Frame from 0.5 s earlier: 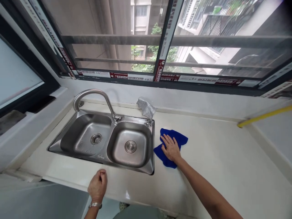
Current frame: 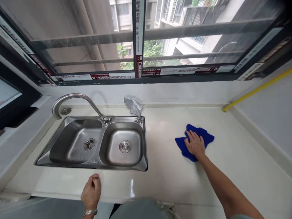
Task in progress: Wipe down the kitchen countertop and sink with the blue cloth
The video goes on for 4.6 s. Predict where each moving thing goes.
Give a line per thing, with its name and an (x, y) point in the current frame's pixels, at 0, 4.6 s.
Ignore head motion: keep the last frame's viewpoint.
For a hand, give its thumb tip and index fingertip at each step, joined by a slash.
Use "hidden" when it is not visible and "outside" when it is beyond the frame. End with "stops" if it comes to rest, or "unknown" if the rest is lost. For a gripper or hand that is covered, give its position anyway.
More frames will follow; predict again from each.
blue cloth: (194, 142) (161, 164)
right hand: (187, 138)/(187, 131) (161, 168)/(149, 156)

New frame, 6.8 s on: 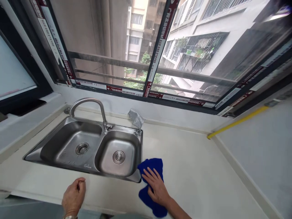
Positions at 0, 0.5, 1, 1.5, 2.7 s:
blue cloth: (152, 184) (154, 183) (152, 148) (153, 134) (201, 184)
right hand: (152, 190)/(142, 176) (154, 186)/(143, 174) (148, 148)/(144, 141) (149, 133)/(148, 128) (193, 180)/(195, 171)

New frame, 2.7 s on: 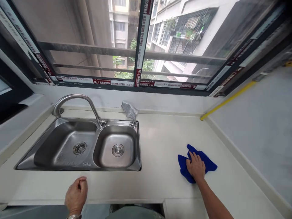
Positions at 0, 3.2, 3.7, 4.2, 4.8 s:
blue cloth: (196, 163) (233, 170) (186, 129) (149, 124) (145, 149)
right hand: (189, 160)/(190, 152) (218, 157)/(226, 160) (177, 126)/(182, 123) (144, 126)/(143, 120) (143, 152)/(137, 147)

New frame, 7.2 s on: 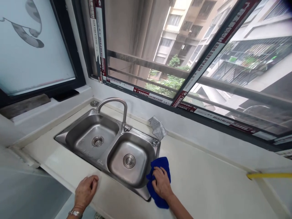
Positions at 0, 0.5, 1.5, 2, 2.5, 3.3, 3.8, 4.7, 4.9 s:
blue cloth: (159, 181) (166, 152) (162, 171) (163, 164) (166, 149) (165, 149) (175, 173) (150, 215) (139, 209)
right hand: (156, 181)/(152, 176) (163, 150)/(160, 147) (160, 173)/(155, 170) (161, 164)/(156, 162) (162, 147)/(159, 143) (160, 148)/(158, 143) (171, 170)/(169, 161) outside/(141, 200) outside/(130, 194)

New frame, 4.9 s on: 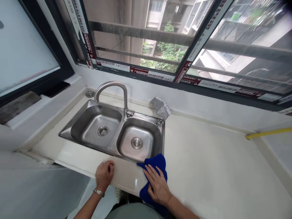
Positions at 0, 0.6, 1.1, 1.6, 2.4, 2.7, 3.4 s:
blue cloth: (154, 180) (121, 171) (124, 173) (188, 198) (195, 177) (202, 173) outside
left hand: (111, 165)/(113, 165) (91, 177)/(95, 175) (92, 182)/(95, 181) (120, 166)/(123, 166) unknown
right hand: (153, 188)/(143, 170) (113, 178)/(111, 160) (124, 187)/(114, 174) (183, 208)/(180, 193) (190, 174)/(191, 164) (199, 172)/(199, 162) outside

